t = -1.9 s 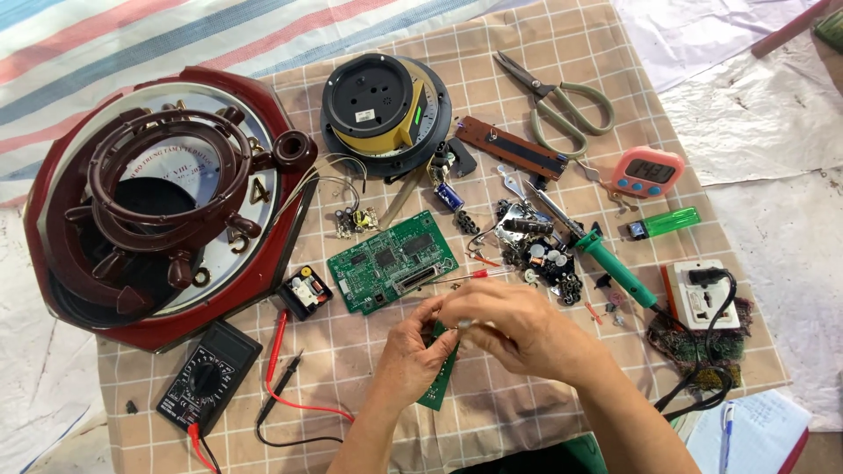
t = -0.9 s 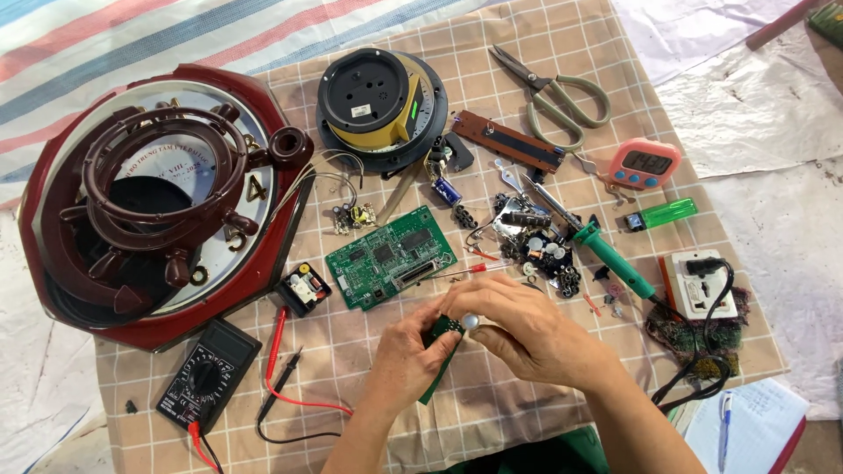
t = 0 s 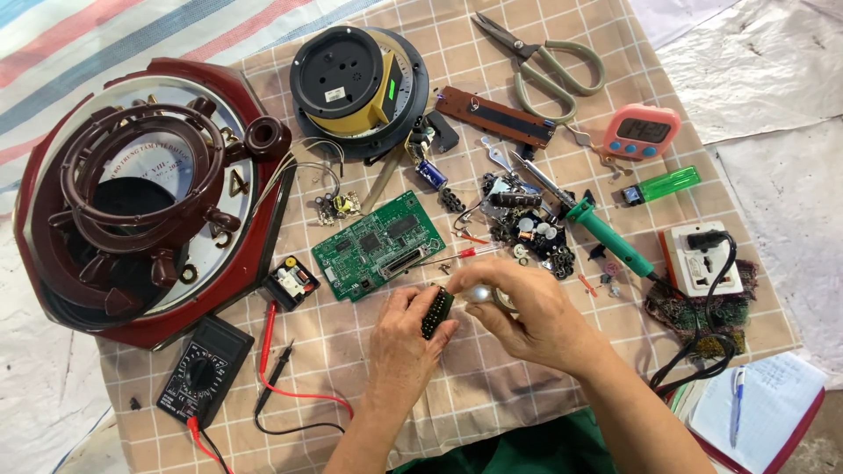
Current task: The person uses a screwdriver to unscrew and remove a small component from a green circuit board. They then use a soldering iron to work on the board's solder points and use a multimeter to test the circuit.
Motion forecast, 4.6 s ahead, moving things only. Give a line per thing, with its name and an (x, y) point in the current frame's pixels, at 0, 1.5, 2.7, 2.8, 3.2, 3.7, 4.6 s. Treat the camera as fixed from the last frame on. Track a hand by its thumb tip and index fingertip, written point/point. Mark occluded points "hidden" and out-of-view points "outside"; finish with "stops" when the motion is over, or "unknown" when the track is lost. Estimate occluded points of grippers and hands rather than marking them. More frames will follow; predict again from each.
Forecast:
small narrow green circuit board: (436, 315) (450, 324) (458, 319) (462, 319) (399, 348) (441, 322) (447, 328)
silver-handled screwdriver: (478, 295) (449, 295) (485, 311) (491, 317) (489, 320) (490, 302) (468, 301)
left hand: (454, 323)/(436, 285) (468, 330)/(444, 327) (467, 329)/(460, 286) (476, 319)/(465, 294) (488, 309)/(481, 293) (453, 338)/(430, 286) (456, 341)/(440, 303)
right hand: (470, 305)/(459, 285) (426, 303)/(440, 291) (467, 315)/(472, 302) (476, 324)/(483, 305) (490, 334)/(474, 303) (506, 313)/(504, 302) (460, 308)/(453, 306)

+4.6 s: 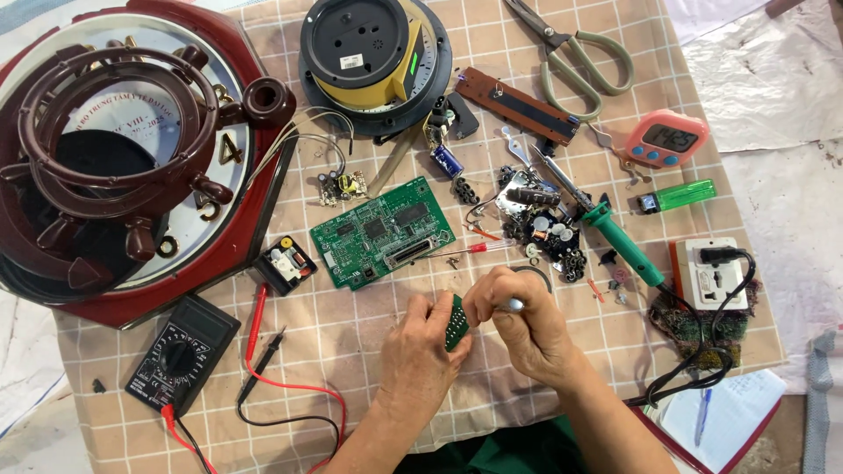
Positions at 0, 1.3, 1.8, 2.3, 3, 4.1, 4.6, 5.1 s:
silver-handled screwdriver: (508, 305) (486, 312) (495, 308) (490, 324) (482, 307) (504, 307) (482, 318) (508, 310)
right hand: (502, 313)/(489, 308) (476, 323)/(464, 297) (464, 314)/(488, 296) (476, 323)/(470, 327) (471, 306)/(470, 302) (494, 318)/(484, 302) (471, 321)/(469, 309) (501, 321)/(479, 303)

